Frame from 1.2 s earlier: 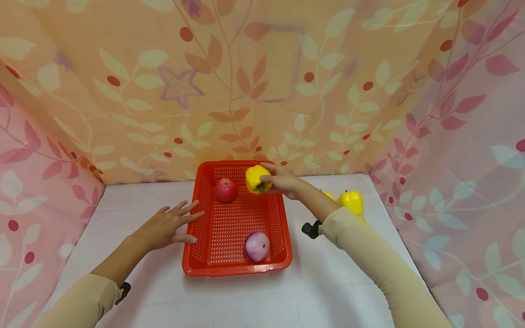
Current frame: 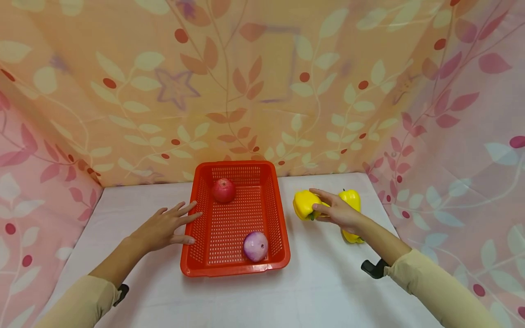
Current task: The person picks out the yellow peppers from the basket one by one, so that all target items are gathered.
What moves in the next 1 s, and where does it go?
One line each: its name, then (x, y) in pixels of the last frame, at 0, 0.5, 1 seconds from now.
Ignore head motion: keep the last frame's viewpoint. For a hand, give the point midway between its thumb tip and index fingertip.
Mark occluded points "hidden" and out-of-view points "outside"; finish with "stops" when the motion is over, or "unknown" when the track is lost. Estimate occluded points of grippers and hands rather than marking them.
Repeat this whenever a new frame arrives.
yellow bell pepper: (307, 205) (318, 224) (324, 232)
right hand: (311, 198) (322, 217) (327, 226)

